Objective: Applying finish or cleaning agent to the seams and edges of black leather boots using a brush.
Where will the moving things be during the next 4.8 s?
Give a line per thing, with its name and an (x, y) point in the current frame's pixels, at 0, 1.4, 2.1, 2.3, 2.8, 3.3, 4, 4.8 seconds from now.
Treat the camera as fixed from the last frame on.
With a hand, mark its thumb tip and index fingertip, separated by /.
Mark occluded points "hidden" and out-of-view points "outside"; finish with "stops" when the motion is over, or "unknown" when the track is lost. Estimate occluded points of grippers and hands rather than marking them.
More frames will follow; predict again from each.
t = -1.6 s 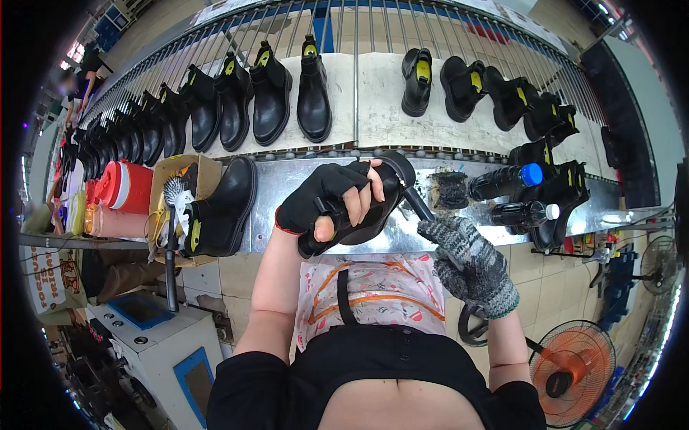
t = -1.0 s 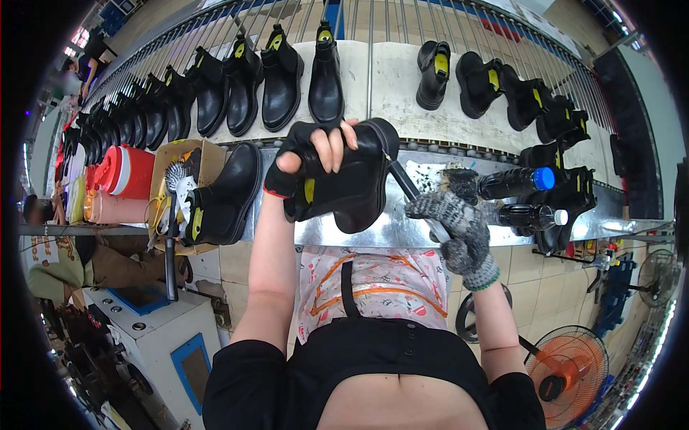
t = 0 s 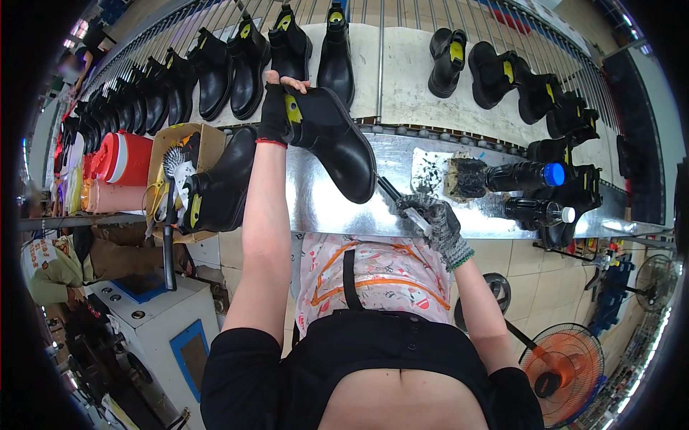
black leather ankle boot: (332, 140) (370, 180) (368, 186) (371, 186) (376, 181) (372, 164) (430, 62) (429, 66)
small black-handled brush: (399, 200) (423, 193) (418, 219) (423, 228) (438, 243) (469, 206) (463, 214) (461, 226)
left hand: (264, 72)/(295, 89) (358, 199)/(316, 163) (359, 234)/(348, 202) (368, 233)/(360, 203) (371, 212)/(366, 190) (359, 191)/(366, 176) (456, 72)/(441, 55) outside/(334, 30)
right hand: (412, 206)/(400, 205) (435, 193)/(419, 191) (429, 225)/(423, 215) (440, 234)/(426, 234) (455, 275)/(443, 259) (461, 240)/(476, 211) (460, 223)/(455, 220) (466, 225)/(450, 226)

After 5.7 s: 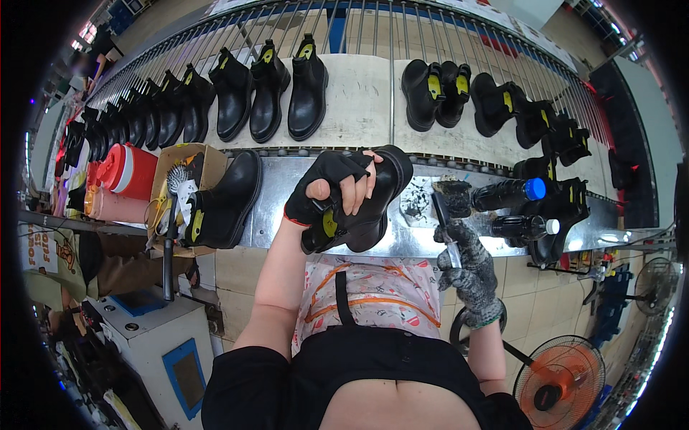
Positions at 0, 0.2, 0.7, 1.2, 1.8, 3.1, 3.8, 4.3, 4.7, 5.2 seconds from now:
black leather ankle boot: (361, 202) (364, 202) (365, 201) (362, 199) (330, 182) (346, 171) (349, 199) (366, 216) (372, 216) (381, 212)
small black-handled brush: (442, 219) (434, 210) (425, 208) (422, 203) (375, 203) (407, 228) (419, 220) (416, 230) (416, 247) (434, 263)
left hand: (320, 189)/(340, 210) (326, 190)/(345, 210) (323, 191)/(345, 210) (317, 183)/(340, 207) (261, 131)/(295, 168) (320, 111)/(311, 106) (333, 187)/(290, 167) (349, 237)/(328, 204) (362, 248)/(358, 222) (373, 236)/(369, 214)
right hand: (450, 266)/(450, 232) (448, 257)/(437, 229) (444, 256)/(425, 222) (441, 253)/(432, 226) (391, 244)/(379, 217) (448, 220)/(410, 227) (426, 224)/(421, 220) (426, 239)/(417, 230) (427, 263)/(418, 249) (453, 286)/(437, 278)

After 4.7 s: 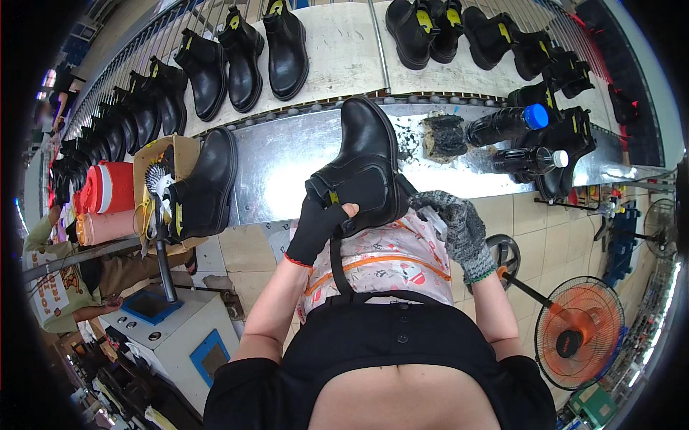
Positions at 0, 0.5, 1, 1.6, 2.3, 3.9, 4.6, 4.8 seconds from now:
black leather ankle boot: (361, 170) (371, 163) (376, 153) (364, 33) stops
black leather ankle boot: (202, 188) (202, 188) (202, 188) (202, 188) (202, 188) (287, 183) stops
small black-handled brush: (415, 197) (436, 215) (441, 223) (444, 198) (458, 183) (459, 195) (464, 177) (456, 186)
left hand: (354, 207)/(347, 179) (363, 192)/(357, 168) (340, 170)/(349, 161) (361, 38)/(351, 34) (249, 241)/(240, 247) (293, 229)/(289, 219) (292, 226)/(297, 223) (296, 225)/(297, 216)
right hand: (429, 214)/(417, 200) (460, 240)/(442, 230) (473, 269)/(447, 240) (437, 209)/(448, 188) (437, 188)/(445, 179) (448, 193)/(461, 174) (454, 192)/(467, 171) (452, 198)/(464, 179)

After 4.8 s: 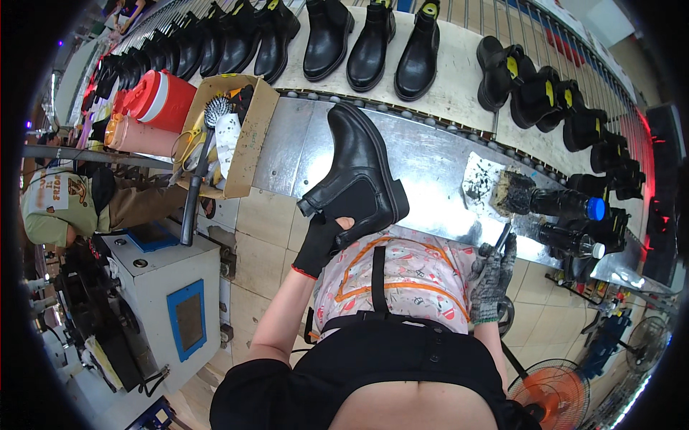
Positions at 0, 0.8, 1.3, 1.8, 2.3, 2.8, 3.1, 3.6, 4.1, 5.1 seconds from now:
black leather ankle boot: (356, 180) (401, 184) (392, 179) (386, 187) (388, 187) (390, 188) (390, 188) (391, 187) (396, 180) (399, 148)
small black-handled brush: (502, 240) (509, 239) (514, 235) (515, 232) (509, 237) (474, 215) (444, 209) (443, 211) (461, 236) (511, 231)
left hand: (348, 220)/(350, 211) (377, 247)/(371, 218) (375, 236)/(373, 209) (368, 213)/(375, 211) (368, 210)/(380, 212) (384, 223)/(382, 210) (388, 228)/(384, 211) (392, 226)/(387, 208) (380, 200)/(394, 205) (359, 166)/(381, 157)
right hand: (495, 249)/(510, 236) (501, 247)/(516, 234) (504, 245)/(521, 230) (503, 247)/(509, 244) (504, 250)/(507, 246) (475, 255)/(481, 221) (458, 255)/(450, 220) (451, 254)/(448, 226) (459, 309)/(460, 264) (500, 243)/(515, 231)

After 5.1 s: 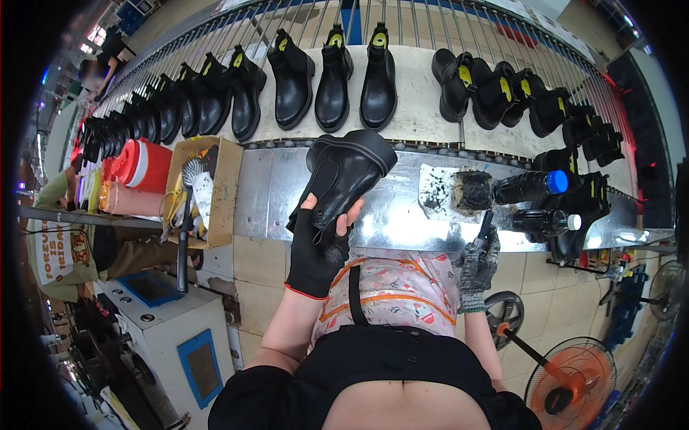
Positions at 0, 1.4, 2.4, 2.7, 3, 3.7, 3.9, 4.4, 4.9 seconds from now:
black leather ankle boot: (344, 177) (433, 80) stops
black leather ankle boot: (378, 81) (389, 83) (347, 191) (353, 186) (348, 200) (356, 204) (356, 202) (336, 188) (316, 175)
small black-handled brush: (483, 229) (474, 239) (463, 248) (475, 236) (476, 228) (430, 204) (430, 204) (409, 194) (378, 199)
left hand: (311, 200)/(334, 189) (393, 72)/(373, 64) (324, 115)/(349, 121) (311, 120)/(347, 149) (271, 203)/(338, 198) (279, 221)/(351, 216) (281, 224)/(351, 214) (258, 186)/(327, 189) (234, 151)/(290, 159)
right hand: (475, 243)/(488, 227) (454, 240)/(462, 237) (453, 255)/(449, 250) (475, 248)/(488, 232) (477, 247)/(477, 239) (458, 257)/(434, 223) (459, 255)/(435, 222) (427, 266)/(421, 219) (402, 233)/(385, 216)

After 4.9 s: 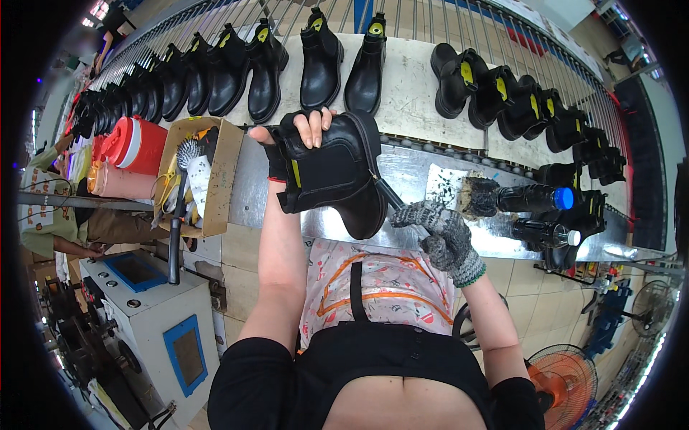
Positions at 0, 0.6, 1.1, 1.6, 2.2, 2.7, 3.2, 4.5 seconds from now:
black leather ankle boot: (336, 172) (331, 164) (342, 159) (352, 164) (376, 200) (375, 204) (373, 207) (385, 182)
small black-handled brush: (394, 200) (399, 218) (410, 221) (434, 218) (436, 214) (419, 225) (423, 241) (479, 231)
left hand: (241, 137)/(303, 150) (243, 115)/(290, 126) (275, 102)/(303, 107) (322, 128)/(296, 112) (366, 213)/(328, 194) (359, 236)/(335, 212) (359, 257)/(351, 229) (373, 214)/(377, 184)
right hand: (417, 237)/(400, 219) (419, 236)/(404, 232) (449, 221)/(414, 222) (477, 212)/(437, 215) (457, 216)/(436, 214) (429, 244)/(421, 230) (447, 241)/(426, 241) (463, 247)/(479, 228)

